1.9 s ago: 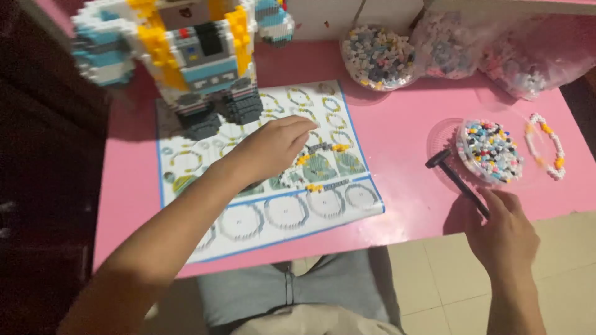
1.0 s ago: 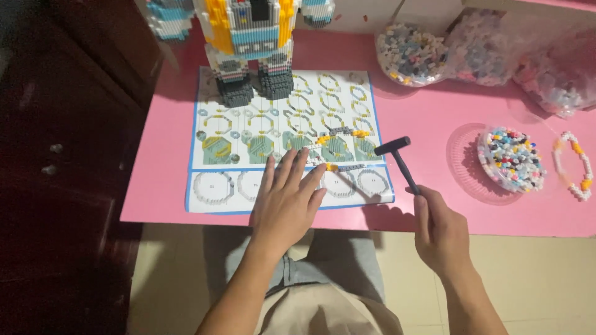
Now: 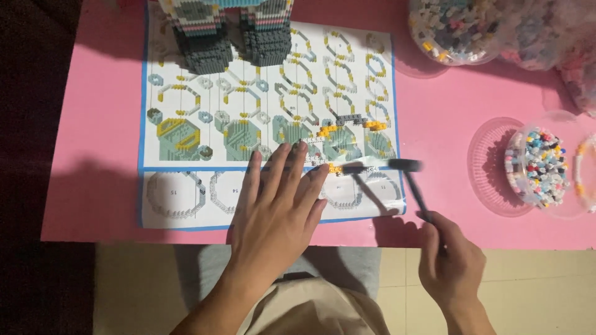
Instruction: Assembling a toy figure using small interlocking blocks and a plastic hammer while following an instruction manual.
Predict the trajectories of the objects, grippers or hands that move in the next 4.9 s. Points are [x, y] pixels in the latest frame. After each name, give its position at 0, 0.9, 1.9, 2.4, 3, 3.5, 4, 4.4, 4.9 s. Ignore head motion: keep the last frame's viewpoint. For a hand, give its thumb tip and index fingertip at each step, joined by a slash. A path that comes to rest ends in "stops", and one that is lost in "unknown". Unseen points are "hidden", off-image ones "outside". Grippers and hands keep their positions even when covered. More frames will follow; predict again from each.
black plastic hammer: [414, 190] [414, 194] [411, 194] [382, 193] [371, 194] [365, 190] [350, 184] [338, 176] [324, 164]
left hand: [326, 198]/[326, 163] [331, 201]/[330, 158] [331, 202]/[326, 162] [329, 203]/[325, 164] [330, 202]/[325, 162] [329, 202]/[315, 150] [329, 203]/[306, 148] [325, 205]/[291, 144] [306, 191]/[272, 141]
right hand: [432, 228]/[422, 214] [427, 231]/[415, 219] [425, 233]/[414, 220] [401, 231]/[391, 217] [389, 231]/[382, 218] [384, 228]/[380, 212] [369, 221]/[365, 211] [359, 215]/[355, 207] [348, 199]/[349, 197]

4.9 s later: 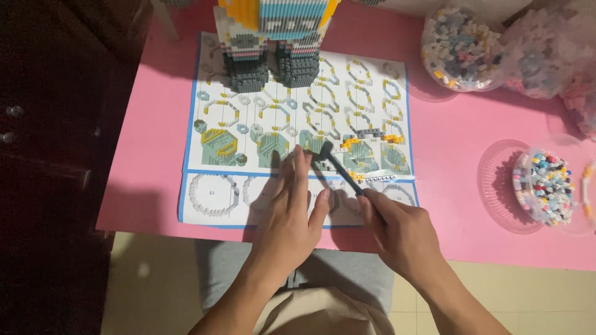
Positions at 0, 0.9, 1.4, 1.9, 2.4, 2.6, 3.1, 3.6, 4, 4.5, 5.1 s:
black plastic hammer: [343, 173] [377, 158] [381, 153] [393, 147] [407, 150] [410, 152] [466, 157] [457, 147] stops
curved white, yellow and gray block strip: [344, 148] [344, 148] [344, 148] [344, 148] [344, 148] [344, 148] [344, 148] [366, 147] [356, 152] [360, 150] [358, 155]
small yellow block: hidden hidden hidden hidden [419, 143] [419, 143] [419, 143] [409, 141] [401, 140] [391, 138] [392, 138]
left hand: [327, 195]/[300, 149] [344, 201]/[334, 164] [345, 199]/[336, 163] [346, 202]/[337, 164] [346, 201]/[337, 163] [347, 202]/[338, 163] [343, 204]/[336, 167] [391, 143]/[391, 131] [378, 137]/[376, 137] [383, 131]/[377, 136] [384, 143]/[384, 139]
right hand: [364, 206]/[365, 205] [398, 190]/[392, 192] [401, 181]/[398, 186] [410, 175]/[407, 182] [426, 182]/[418, 180] [428, 183]/[421, 180] [475, 178]/[476, 179] [425, 141]/[423, 132] [403, 138]/[399, 132] [406, 147]/[402, 139] [397, 145]/[395, 137]

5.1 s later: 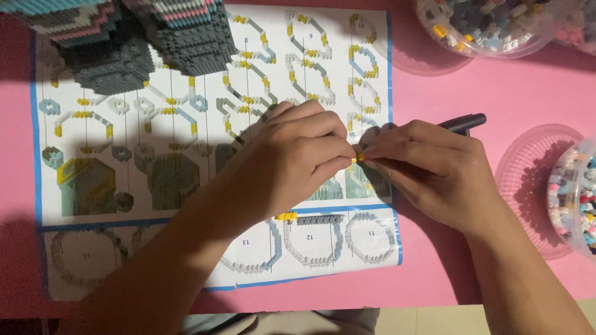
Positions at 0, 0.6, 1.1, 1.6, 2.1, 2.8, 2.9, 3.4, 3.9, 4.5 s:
left hand: [349, 164]/[347, 160] [351, 158]/[343, 161] [351, 155]/[343, 163] [351, 156]/[342, 162] [349, 156]/[339, 163] [350, 157]/[340, 164] [350, 157]/[340, 164] [353, 161]/[351, 162] [345, 164]/[354, 155] [325, 168]/[358, 168]
right hand: [368, 167]/[365, 156] [368, 168]/[360, 157] [367, 169]/[357, 158] [367, 168]/[358, 158] [367, 168]/[360, 157] [363, 171]/[358, 162] [372, 171]/[367, 155] [370, 175]/[359, 157] [472, 125]/[464, 106] [461, 131]/[435, 129]

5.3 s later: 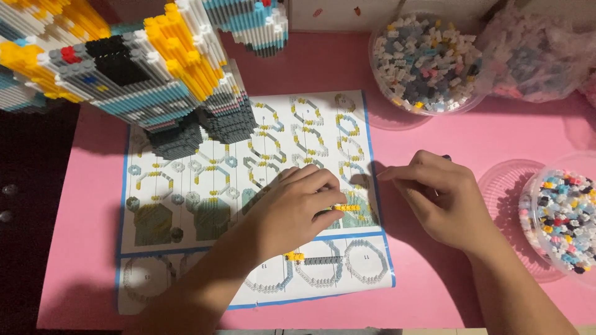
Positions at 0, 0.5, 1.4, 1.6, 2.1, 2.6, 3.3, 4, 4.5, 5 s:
curved white, yellow and gray block strip: [317, 221] [317, 221] [301, 240] [297, 241] [288, 250] stops
small yellow block: [356, 207] [355, 207] [356, 220] [354, 220] [354, 220] [354, 221] [350, 221] stops
left hand: [340, 212]/[342, 205] [341, 215]/[344, 201] [343, 228]/[341, 222] [341, 228]/[341, 228] [339, 226]/[341, 232] [340, 227]/[338, 232] [333, 216]/[341, 224] [334, 223]/[342, 223] [336, 229]/[343, 224] [337, 229]/[343, 224]
right hand: [396, 179]/[381, 179] [408, 184]/[386, 191] [356, 228]/[350, 222] [352, 230]/[349, 227] [358, 223]/[354, 232] [362, 230]/[353, 232] [354, 228]/[345, 231] stops

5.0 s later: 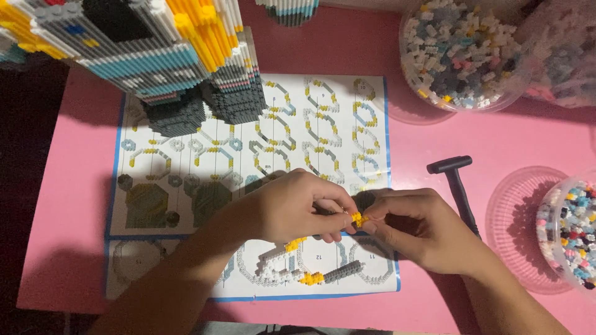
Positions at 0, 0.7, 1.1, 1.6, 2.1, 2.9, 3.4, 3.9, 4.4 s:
curved white, yellow and gray block strip: [289, 248] [289, 250] [290, 251] [283, 247] [297, 246] [253, 190] [241, 205] [238, 217] [243, 215]
small yellow block: [360, 221] [359, 222] [358, 221] [354, 230] [368, 225] [344, 192] [341, 214] [336, 227] hidden
left hand: [348, 227]/[354, 221] [343, 230]/[355, 225] [353, 233]/[354, 231] [346, 234]/[339, 231] [368, 225]/[363, 223] [339, 193]/[334, 194] [337, 219]/[334, 220] [332, 237]/[332, 238] [336, 230]/[335, 230]
right hand: [366, 225]/[354, 230] [364, 224]/[355, 234] [362, 227]/[356, 234] [380, 209]/[376, 215] [405, 202]/[393, 191] outside unknown

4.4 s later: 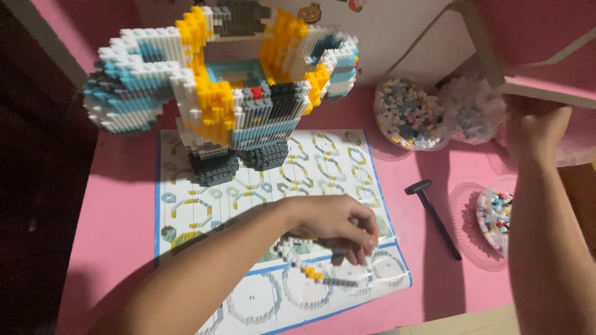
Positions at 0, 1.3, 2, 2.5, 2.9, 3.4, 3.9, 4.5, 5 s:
curved white, yellow and gray block strip: [291, 250] [318, 238] [314, 240] [315, 240] [315, 241] [317, 241] [318, 245] [322, 253] [319, 256]
small yellow block: hidden [377, 219] [374, 221] [375, 222] [373, 222] [374, 222] [375, 228] [387, 244] [387, 244]
small white block: hidden [378, 229] [375, 228] [375, 229] [377, 229] [376, 229] [381, 230] [391, 249] hidden
left hand: [375, 245]/[371, 247] [376, 219]/[371, 229] [373, 220]/[366, 229] [375, 221]/[367, 230] [377, 226]/[367, 231] [378, 228]/[369, 233] [376, 237]/[367, 236] [388, 251]/[378, 253] [390, 254]/[377, 248]
right hand: [508, 97]/[511, 103] [386, 229]/[385, 230] [384, 229]/[384, 230] [382, 230]/[384, 231] [381, 231]/[385, 233] [381, 231]/[384, 234] [386, 233]/[386, 235] [426, 130]/[418, 124] [409, 122]/[412, 124]

